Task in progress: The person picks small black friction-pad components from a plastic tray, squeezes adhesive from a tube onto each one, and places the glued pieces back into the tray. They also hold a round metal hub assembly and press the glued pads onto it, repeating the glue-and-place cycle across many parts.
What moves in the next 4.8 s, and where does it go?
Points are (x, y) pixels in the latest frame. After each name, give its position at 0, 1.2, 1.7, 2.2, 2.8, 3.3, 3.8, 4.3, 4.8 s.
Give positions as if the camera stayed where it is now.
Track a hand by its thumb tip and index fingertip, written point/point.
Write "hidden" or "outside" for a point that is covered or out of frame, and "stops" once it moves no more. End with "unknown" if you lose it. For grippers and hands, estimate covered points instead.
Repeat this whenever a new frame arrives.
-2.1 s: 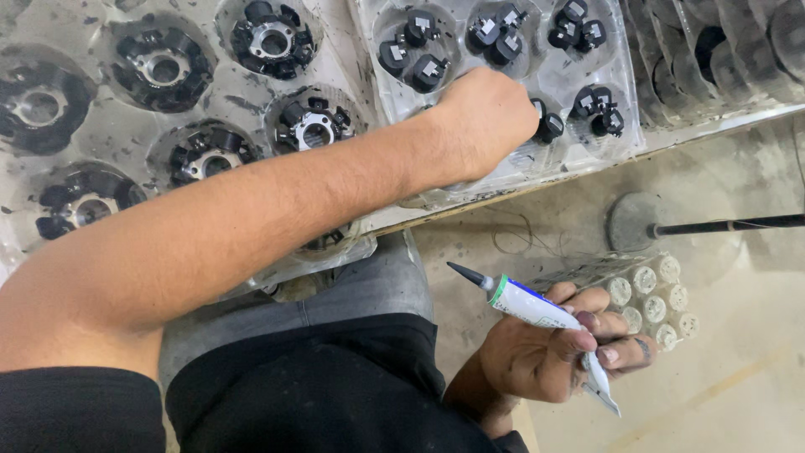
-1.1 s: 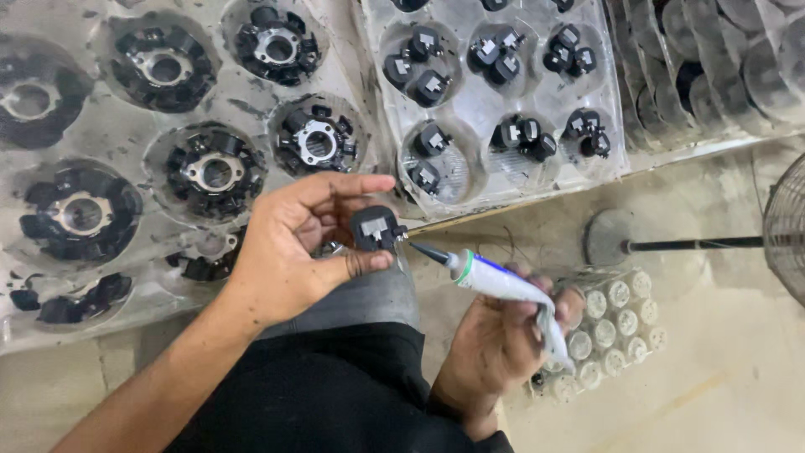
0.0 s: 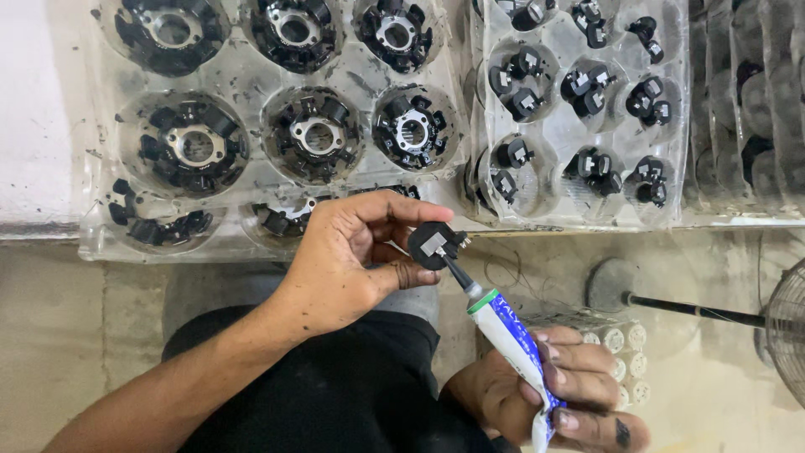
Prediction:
white and blue adhesive tube: (513, 342) (526, 336) (547, 238) (522, 298) (497, 330) (502, 332) (593, 348) (661, 359) (581, 272)
small round black component: (433, 245) (433, 253) (434, 256) (423, 249) (428, 261) (426, 261) (487, 215) (511, 201) (530, 190)
left hand: (434, 276)/(446, 221) (434, 282)/(445, 230) (423, 264)/(445, 242) (409, 254)/(436, 242) (413, 263)/(437, 255) (411, 264)/(441, 251) (485, 244)/(496, 197) (525, 185)/(531, 165) (528, 303)/(531, 254)
right hand: (540, 369)/(571, 407) (570, 375)/(598, 406) (582, 249)/(590, 223) (550, 328)/(575, 347) (531, 370)/(549, 399) (540, 364)/(555, 397) (639, 381)/(653, 408) (692, 382)/(694, 371) (581, 286)/(578, 262)

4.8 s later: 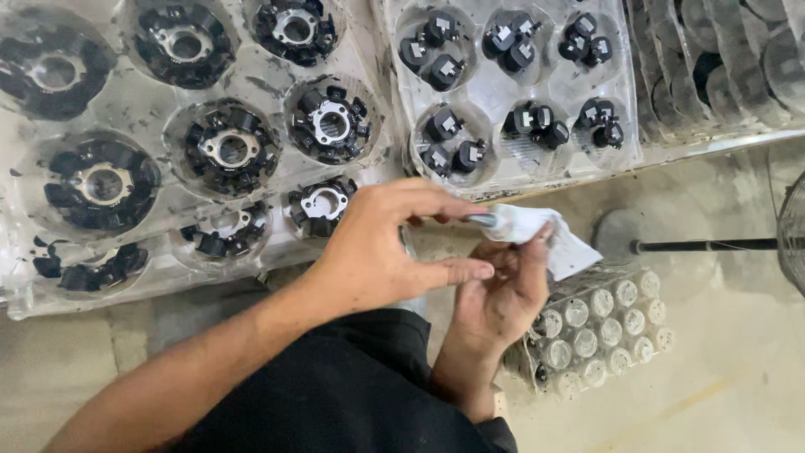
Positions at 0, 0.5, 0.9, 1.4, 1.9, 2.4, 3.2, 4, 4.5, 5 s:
white and blue adhesive tube: (531, 229) (387, 222) (376, 250) (380, 271) (353, 253) (359, 223) (396, 231) (388, 216) (378, 207) (421, 244)
left hand: (473, 272)/(469, 220) (364, 248)/(340, 222) (355, 279)/(314, 247) (370, 297)/(345, 257) (347, 278)/(322, 236) (355, 246)/(331, 203) (370, 192)/(381, 194) (392, 227)/(376, 201) (379, 221)/(359, 198) (434, 262)/(400, 227)
right hand: (540, 243)/(534, 219) (422, 250)/(426, 226) (405, 276)/(414, 253) (381, 294)/(384, 282) (357, 273)/(345, 257) (376, 228)/(366, 236) (435, 304)/(452, 290) (413, 267)/(467, 224) (449, 229)/(469, 216) (473, 225)/(454, 197)

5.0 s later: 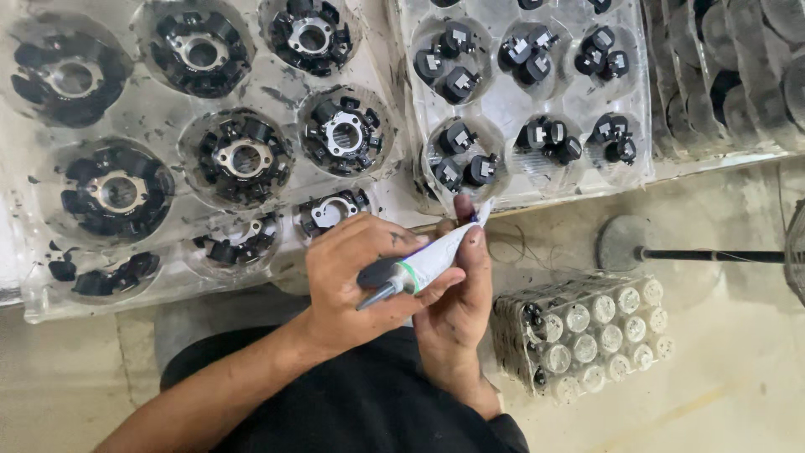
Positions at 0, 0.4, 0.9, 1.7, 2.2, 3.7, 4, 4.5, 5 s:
white and blue adhesive tube: (431, 260) (550, 253) (591, 260) (588, 264) (597, 263) (488, 305) (488, 306) (480, 310) (510, 261)
small round black component: (533, 69) (533, 69) hidden hidden (572, 58) (408, 207) (406, 208) (401, 211) (396, 209)
left hand: (444, 281)/(412, 246) (486, 269)/(480, 194) (524, 78)/(549, 65) (509, 69)/(523, 57) (551, 81)/(576, 52) (411, 242)/(420, 177) (410, 243)/(418, 179) (409, 243)/(413, 187) (395, 227)/(409, 189)
right hand: (483, 242)/(464, 212) (576, 261)/(575, 237) (607, 275)/(606, 267) (611, 282)/(605, 274) (612, 283)/(613, 284) (513, 338)/(548, 346) (513, 336)/(548, 352) (514, 346)/(547, 353) (541, 279)/(557, 284)

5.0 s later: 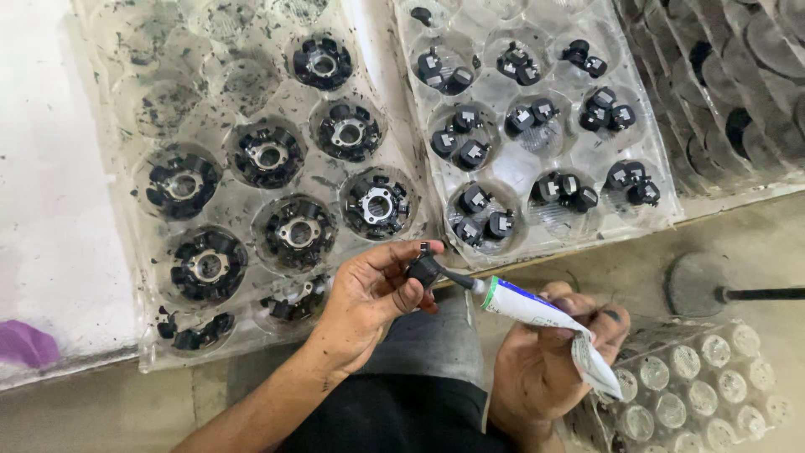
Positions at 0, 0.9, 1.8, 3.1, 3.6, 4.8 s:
white and blue adhesive tube: (535, 310) (536, 281) (523, 347) (613, 357) (603, 346) (558, 304)
small round black component: (424, 268) (426, 267) (449, 301) (536, 136) (547, 146) (547, 146)
small round black component: (519, 120) (519, 120) (519, 120) hidden hidden (439, 273)
left hand: (423, 284)/(435, 249) (423, 278)/(434, 248) (438, 305)/(465, 286) (524, 154)/(539, 118) (525, 146)/(550, 132) (449, 300)/(442, 238)
right hand: (565, 326)/(585, 330) (569, 285)/(563, 267) (541, 376)/(588, 400) (656, 381)/(671, 394) (642, 364)/(659, 386) (587, 323)/(594, 312)

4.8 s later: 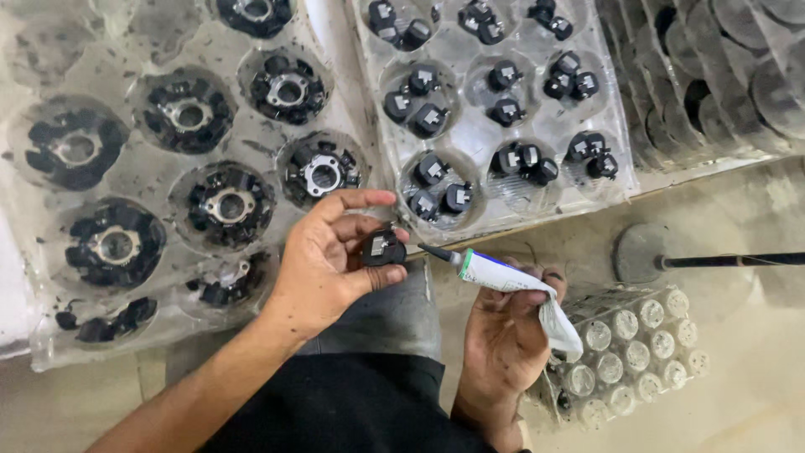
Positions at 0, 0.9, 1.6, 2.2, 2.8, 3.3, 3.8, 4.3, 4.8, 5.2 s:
white and blue adhesive tube: (512, 279) (484, 357) (493, 364) (512, 356) (522, 297) (466, 335) (477, 334) (559, 343) (560, 353) (543, 337)
small round black component: (382, 249) (359, 283) (375, 289) (386, 291) (376, 277) (376, 293) (375, 293) (405, 234) hidden hidden
left hand: (397, 278)/(390, 209) (383, 308)/(378, 257) (396, 318)/(396, 262) (406, 318)/(405, 264) (377, 292)/(391, 256) (371, 308)/(397, 270) (369, 304)/(400, 276) (416, 265)/(416, 213) (485, 99)/(487, 60) (477, 109)/(464, 60)
right hand: (539, 298)/(547, 287) (537, 406)/(546, 400) (521, 395)/(570, 414) (558, 385)/(603, 378) (553, 324)/(560, 287) (495, 376)/(520, 361) (512, 368)/(526, 358) (595, 373)/(602, 368) (591, 391)/(604, 379) (580, 370)/(589, 361)

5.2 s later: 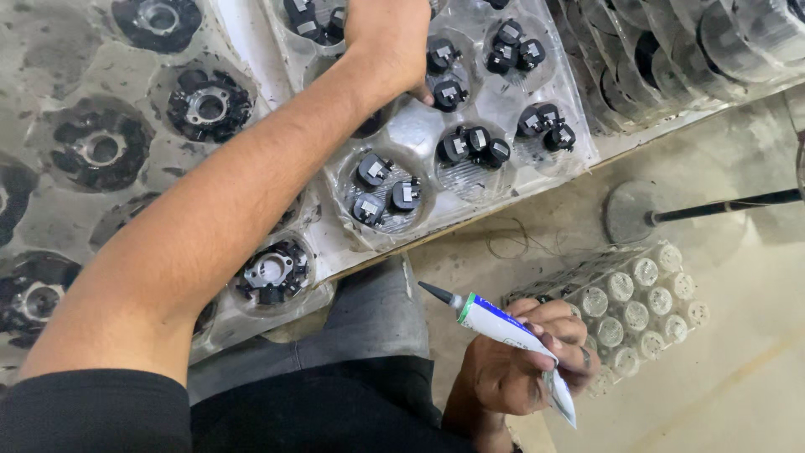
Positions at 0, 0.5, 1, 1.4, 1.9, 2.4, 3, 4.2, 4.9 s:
white and blue adhesive tube: (506, 328) (496, 312) (502, 281) (495, 323) (478, 361) (479, 365) (480, 370) (450, 356) (455, 355)
small round black component: (440, 54) (432, 87) (421, 125) (360, 244) (377, 272) (383, 282) (381, 283) (360, 305) (360, 303)
left hand: (425, 92)/(403, 42) (461, 65)/(449, 29) (426, 149)/(437, 108) (373, 269)/(363, 212) (384, 302)/(382, 241) (392, 317)/(390, 252) (393, 315)/(388, 252) (339, 321)/(383, 283) (337, 311)/(385, 283)
right hand: (545, 359)/(555, 347) (528, 329)/(530, 315) (531, 281)/(538, 280) (534, 362)/(550, 377) (512, 409)/(547, 428) (511, 409)/(547, 440) (514, 419)/(553, 446) (474, 377)/(519, 407) (484, 375)/(534, 402)

